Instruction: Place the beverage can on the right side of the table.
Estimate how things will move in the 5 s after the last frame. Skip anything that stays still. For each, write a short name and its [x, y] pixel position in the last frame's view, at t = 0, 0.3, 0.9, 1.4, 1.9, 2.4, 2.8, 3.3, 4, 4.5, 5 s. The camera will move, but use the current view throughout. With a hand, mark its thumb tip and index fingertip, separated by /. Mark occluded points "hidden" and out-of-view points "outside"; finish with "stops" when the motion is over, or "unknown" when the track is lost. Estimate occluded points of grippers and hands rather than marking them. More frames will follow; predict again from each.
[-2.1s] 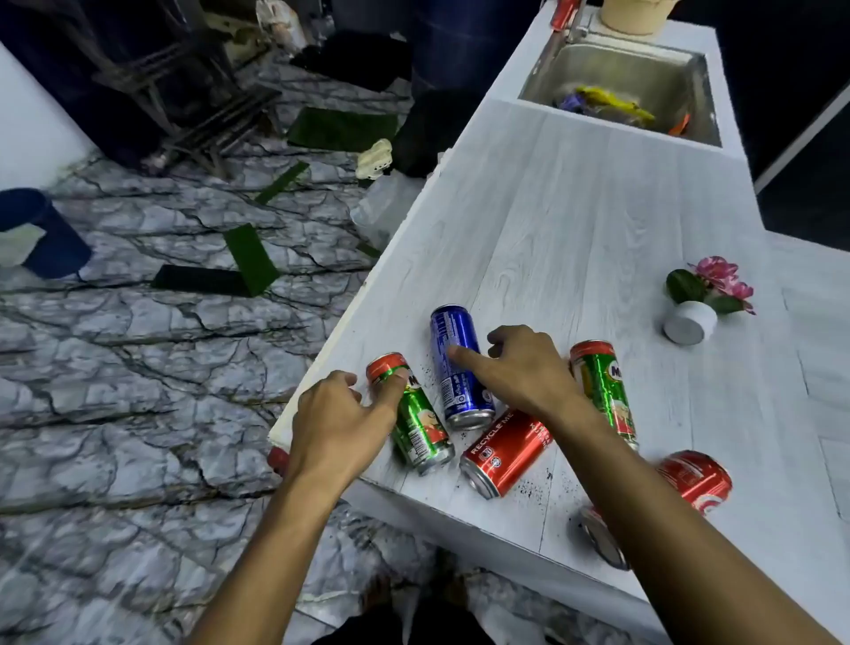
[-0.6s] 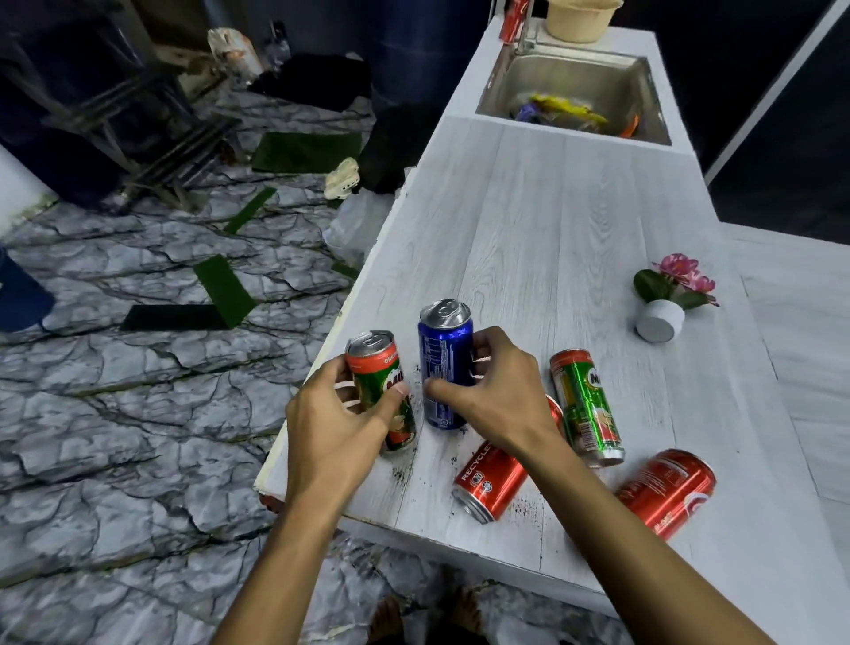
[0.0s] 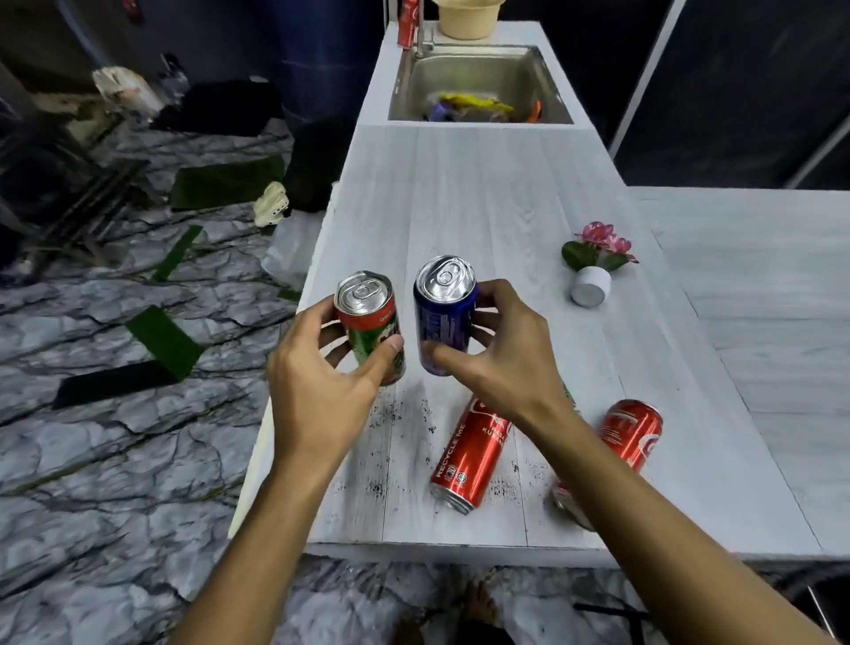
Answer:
green Milo can: [371, 326] [432, 302] [605, 267] [727, 281] [786, 263] [803, 237] [795, 240] [790, 249] stops
blue can: [445, 314] [509, 296] [686, 275] [798, 296] outside outside outside [844, 255] stops
left hand: [399, 338]/[341, 296] [456, 314]/[405, 264] [638, 284]/[593, 234] [757, 298]/[721, 246] [822, 277]/[780, 231] [839, 247]/[799, 208] [831, 248]/[791, 210] [816, 264]/[781, 230] [797, 295]/[752, 272] [823, 325]/[794, 285] [808, 349]/[789, 305]
right hand: [425, 346]/[461, 294] [488, 324]/[530, 277] [668, 302]/[712, 259] [783, 315]/[822, 285] [843, 290]/outside [848, 252]/outside [848, 249]/outside [833, 261]/outside [845, 288]/outside [849, 325]/outside [849, 361]/outside

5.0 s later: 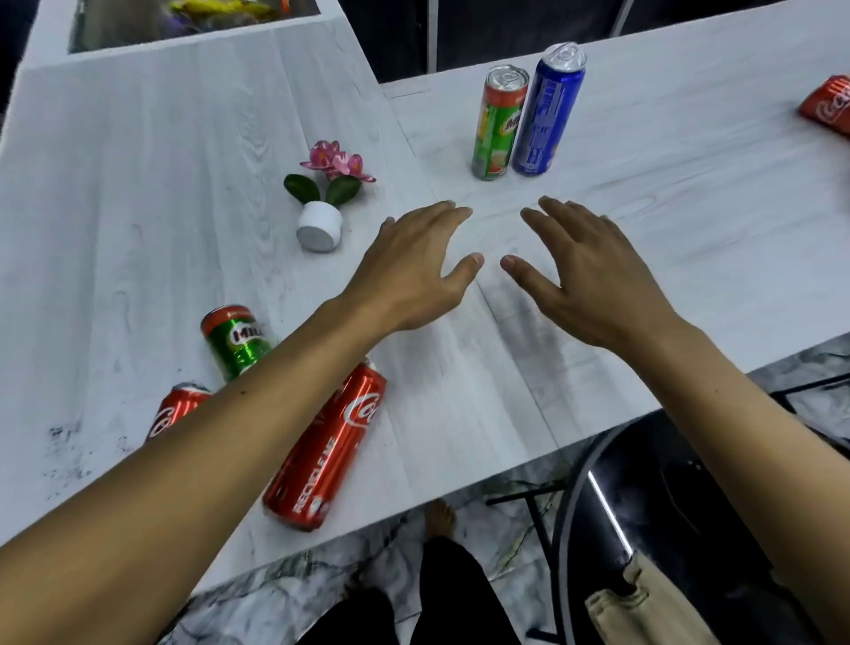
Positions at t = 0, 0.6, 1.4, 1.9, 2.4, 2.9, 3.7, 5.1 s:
red Coca-Cola can: [177, 411] [177, 411] [177, 411] [177, 411] [192, 468] [174, 474] [175, 471] [449, 187]
red Coca-Cola can: [327, 446] [327, 446] [327, 446] [327, 446] [331, 449] [325, 458] [304, 462] [536, 176]
left hand: [480, 252]/[466, 202] [371, 368]/[366, 300] [150, 499]/[139, 426] [161, 488]/[124, 447] [185, 495]/[140, 465] [154, 503]/[127, 469] [158, 545]/[99, 460] [491, 208]/[425, 158]
right hand: [507, 257]/[530, 207] [402, 385]/[444, 315] [267, 485]/[354, 443] [261, 461]/[326, 506] [255, 471]/[327, 477] [264, 484]/[304, 496] [226, 533]/[296, 480] [503, 210]/[555, 161]

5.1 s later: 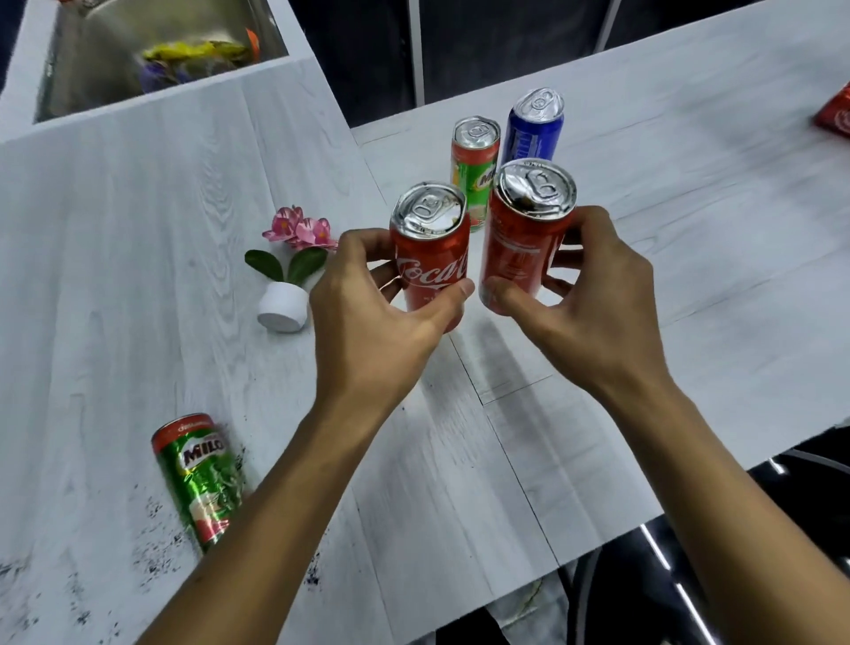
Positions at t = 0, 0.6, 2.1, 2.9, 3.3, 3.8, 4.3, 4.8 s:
red Coca-Cola can: [430, 255] [480, 197] [507, 207] stops
red Coca-Cola can: [525, 235] [554, 191] [570, 193] stops
left hand: [476, 281]/[401, 233] [517, 219]/[457, 183] [517, 257]/[466, 224] [486, 348]/[464, 287] [354, 439]/[337, 364] [131, 562]/[121, 473] [84, 595]/[94, 491] [104, 593]/[106, 493]
right hand: [490, 279]/[543, 221] [527, 224]/[570, 178] [562, 257]/[600, 222] [526, 350]/[552, 287] [399, 432]/[438, 353] [203, 520]/[255, 420] [153, 514]/[216, 427] [153, 494]/[233, 436]

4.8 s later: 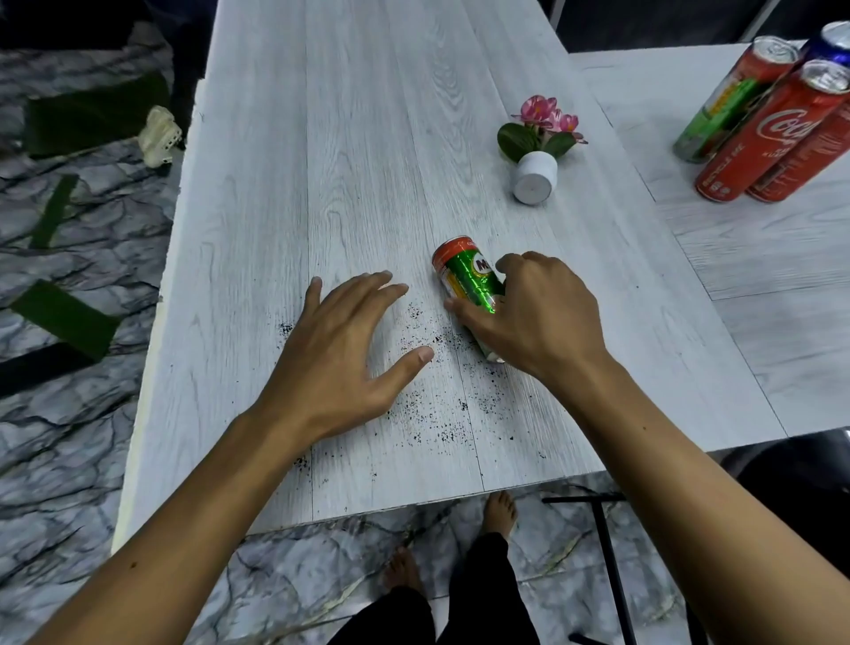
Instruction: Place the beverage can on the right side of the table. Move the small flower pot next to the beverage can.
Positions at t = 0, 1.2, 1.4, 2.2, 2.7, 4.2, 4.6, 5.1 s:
green Milo can: [470, 290] [500, 273] [520, 258] [734, 172] [849, 146] outside stops
left hand: [429, 348]/[406, 282] [444, 343]/[421, 276] [460, 331]/[437, 266] [653, 259]/[626, 193] [740, 235]/[713, 173] [774, 242]/[745, 193] [780, 237]/[747, 186] [785, 268]/[752, 210]
right hand: [447, 292]/[498, 270] [479, 284]/[517, 256] [503, 272]/[540, 241] [723, 183]/[771, 147] [847, 147]/outside [849, 196]/outside [836, 229]/outside [849, 277]/outside

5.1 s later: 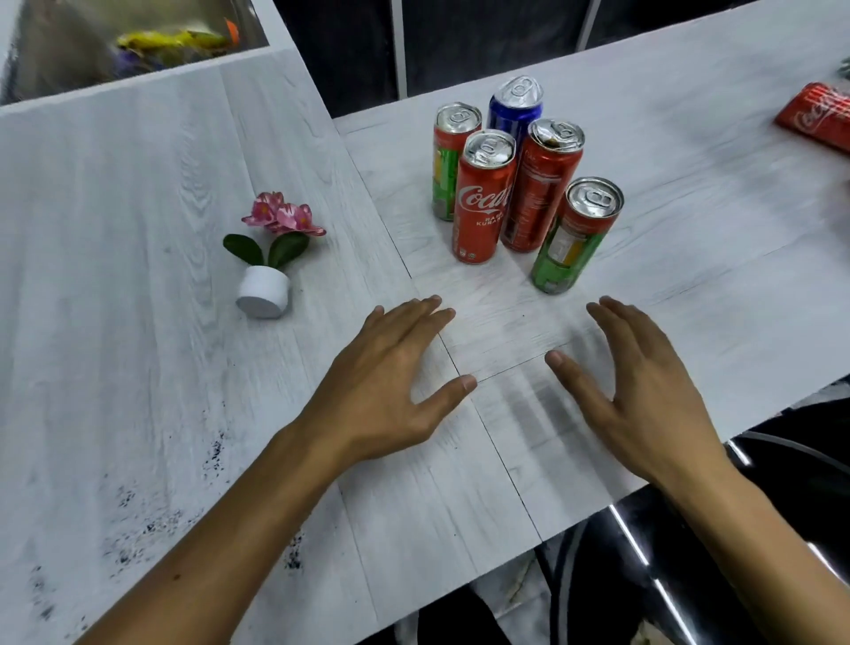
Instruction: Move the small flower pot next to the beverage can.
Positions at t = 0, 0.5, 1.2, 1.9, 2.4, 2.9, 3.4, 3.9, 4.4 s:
small white pot with pink flowers: [263, 290] [263, 290] [263, 290] [263, 290] [249, 299] [240, 298] [227, 310] [287, 281] [351, 246]
left hand: [474, 377]/[452, 299] [346, 430]/[339, 343] [155, 450]/[151, 362] [123, 367]/[126, 303] [152, 382]/[154, 321] [146, 381]/[152, 320] [153, 374]/[159, 314] [190, 359]/[194, 294] [243, 343]/[241, 278]
right hand: [555, 359]/[593, 308] [395, 420]/[433, 334] [184, 449]/[230, 361] [168, 320]/[227, 273] [192, 283]/[263, 296] [199, 273]/[244, 284] [190, 297]/[238, 304] [256, 271]/[283, 260] [334, 242]/[349, 231]

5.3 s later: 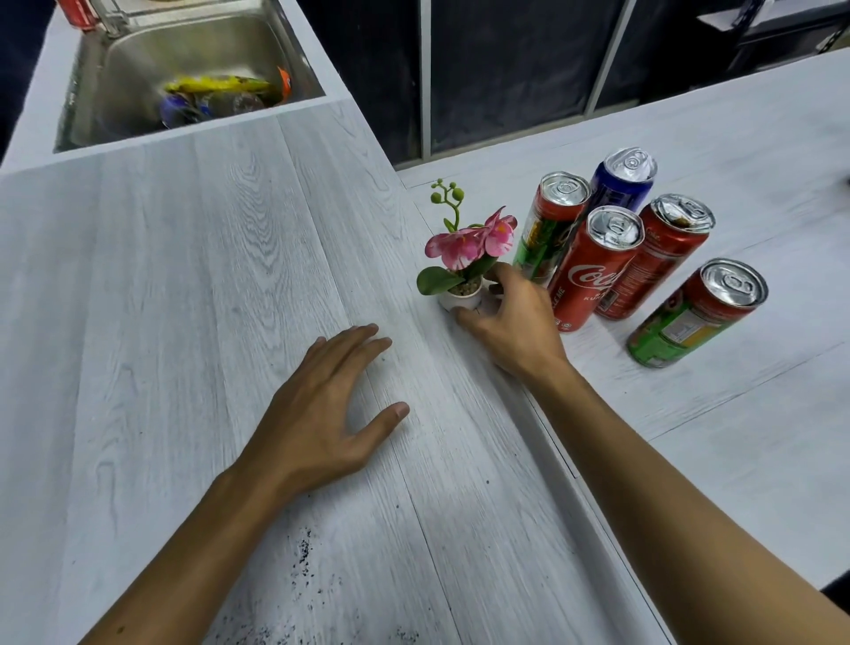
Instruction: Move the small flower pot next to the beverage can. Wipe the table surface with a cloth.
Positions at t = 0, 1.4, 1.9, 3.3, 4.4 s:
small white pot with pink flowers: [461, 293] [449, 280] [449, 280] hidden hidden
left hand: [405, 407]/[390, 336] [505, 440]/[486, 351] [570, 545]/[563, 451] outside outside
right hand: [455, 308]/[477, 270] [535, 431]/[526, 356] [623, 573]/[622, 473] outside outside

